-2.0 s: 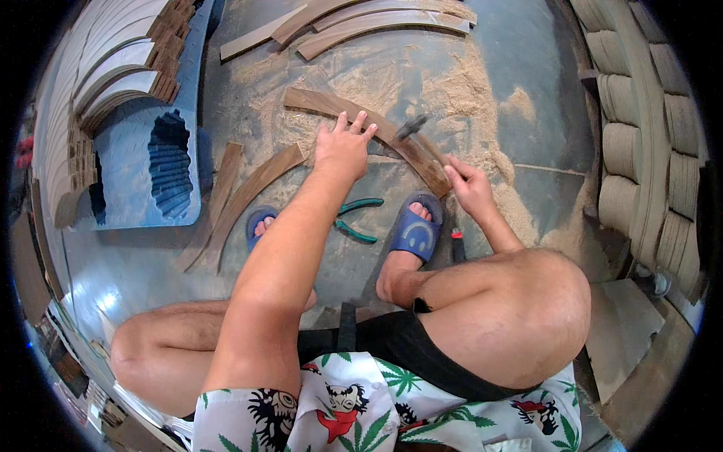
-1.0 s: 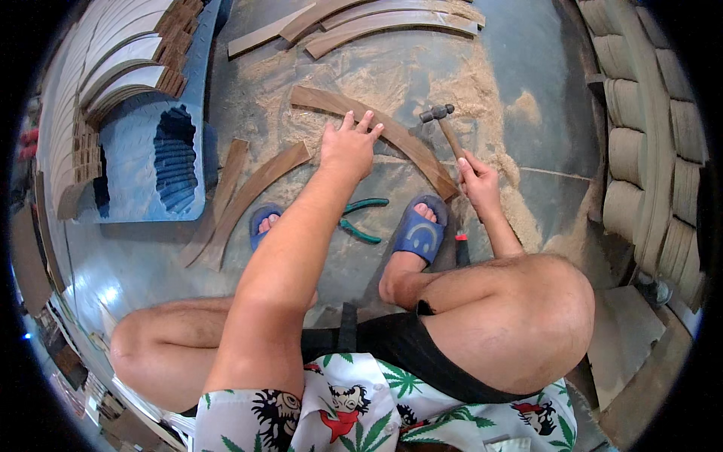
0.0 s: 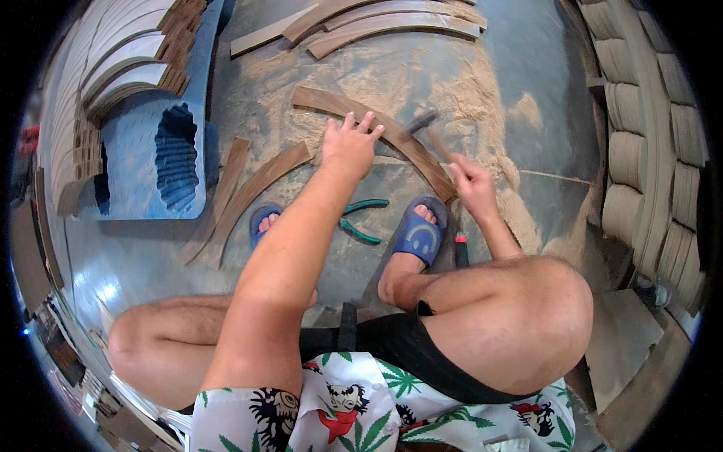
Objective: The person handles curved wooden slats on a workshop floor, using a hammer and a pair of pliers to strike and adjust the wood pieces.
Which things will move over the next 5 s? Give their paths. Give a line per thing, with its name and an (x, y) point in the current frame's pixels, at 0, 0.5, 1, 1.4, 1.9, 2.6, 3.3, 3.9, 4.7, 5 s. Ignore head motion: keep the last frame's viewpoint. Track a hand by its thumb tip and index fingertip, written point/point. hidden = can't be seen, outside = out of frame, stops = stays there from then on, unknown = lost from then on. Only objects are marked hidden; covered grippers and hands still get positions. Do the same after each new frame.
ball-peen hammer with wooden handle: (445, 155) (453, 151) (442, 159) (453, 151) (459, 146) (421, 173) (469, 168) (495, 191) (484, 201) (484, 201)
left hand: (356, 156)/(379, 126) (358, 156)/(381, 127) (359, 155)/(379, 128) (354, 157)/(379, 127) (359, 153)/(380, 127) (355, 156)/(378, 127) (360, 148)/(374, 121) (425, 151)/(392, 151) (353, 131)/(369, 105) (350, 127)/(367, 102)
right hand: (446, 174)/(447, 163) (453, 167)/(453, 159) (451, 172)/(451, 161) (447, 173)/(451, 163) (450, 167)/(452, 158) (439, 180)/(440, 169) (469, 193)/(467, 180) (466, 219)/(466, 214) (465, 252)/(475, 244) (442, 260)/(459, 250)

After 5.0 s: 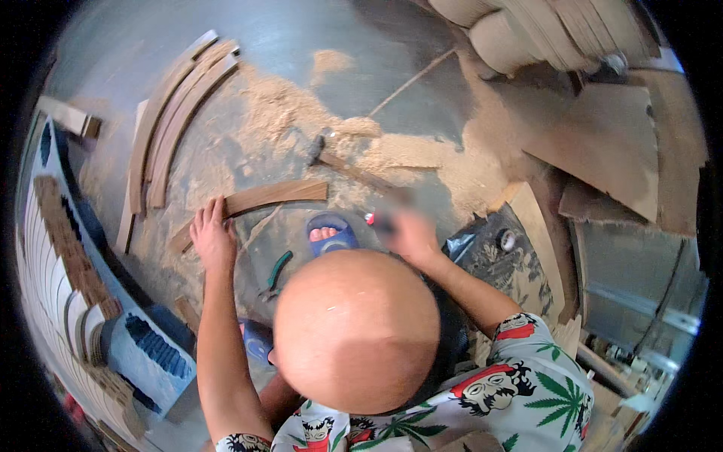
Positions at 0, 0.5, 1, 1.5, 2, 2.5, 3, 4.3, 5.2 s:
curved brown wooden slat: (243, 201) (249, 208) (246, 208) (246, 208) (246, 208) (246, 208) (246, 208) (244, 208) (229, 227)
red and black utility knife: (381, 223) (317, 194) (282, 188) (286, 160) (282, 152) (280, 154) (287, 157) (338, 198) (322, 198)
left hand: (226, 223)/(217, 197) (237, 219)/(239, 199) (239, 215)/(242, 196) (241, 216)/(244, 197) (241, 215)/(244, 196) (243, 214)/(245, 196) (243, 213)/(246, 197) (241, 219)/(240, 195) (248, 248)/(225, 243)
right hand: (387, 240)/(393, 220) (327, 205)/(319, 183) (284, 187)/(280, 183) (274, 188)/(281, 180) (277, 189)/(281, 179) (274, 188)/(278, 178) (275, 191)/(281, 181) (337, 209)/(342, 196) (332, 204)/(325, 179)

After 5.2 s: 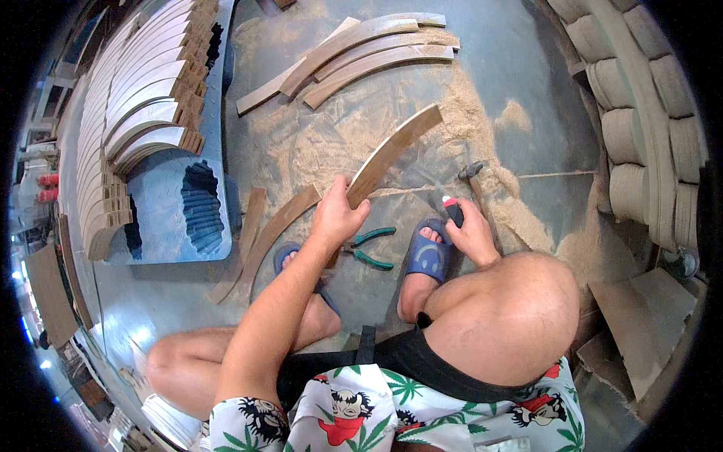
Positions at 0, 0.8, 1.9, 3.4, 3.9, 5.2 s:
curved brown wooden slat: (371, 172) (382, 197) stops
red and black utility knife: (452, 209) (407, 198) stops
left hand: (366, 201)/(348, 182) (392, 208)/(385, 205) (394, 211)/(383, 201) (399, 212)/(389, 205) stops
right hand: (450, 219)/(457, 197) (409, 209)/(409, 186) (403, 203)/(405, 190) (405, 204)/(406, 190) (403, 202)/(403, 193) (403, 202)/(400, 192)

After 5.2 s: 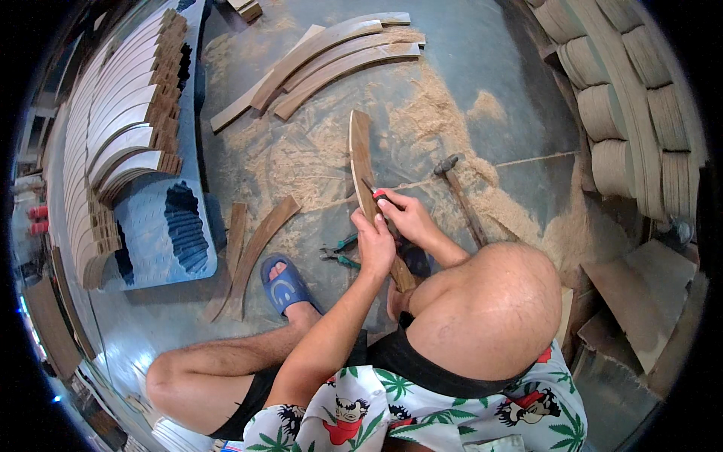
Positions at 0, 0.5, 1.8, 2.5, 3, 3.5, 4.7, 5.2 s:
curved brown wooden slat: (366, 198) (365, 197) (350, 192) (347, 195) (347, 193) (350, 188) (347, 176) (347, 176)
ball-peen hammer with wooden handle: (461, 198) (461, 198) (461, 198) (461, 198) (461, 198) (458, 188) (390, 173) (389, 177)
red and black utility knife: (384, 199) (388, 195) (410, 196) (443, 210) (446, 268) stops
left hand: (380, 214)/(367, 208) (379, 215)/(364, 208) (351, 207)/(342, 186) (347, 211)/(342, 185) (352, 207)/(366, 184) (356, 201)/(352, 184) (344, 202)/(353, 181) (344, 202)/(352, 182)
right hand: (382, 202)/(379, 193) (385, 200)/(383, 192) (412, 202)/(413, 192) (440, 212)/(444, 204) (466, 233)/(475, 212) (473, 214)/(478, 199) (416, 192)/(408, 166) (415, 191)/(406, 167)

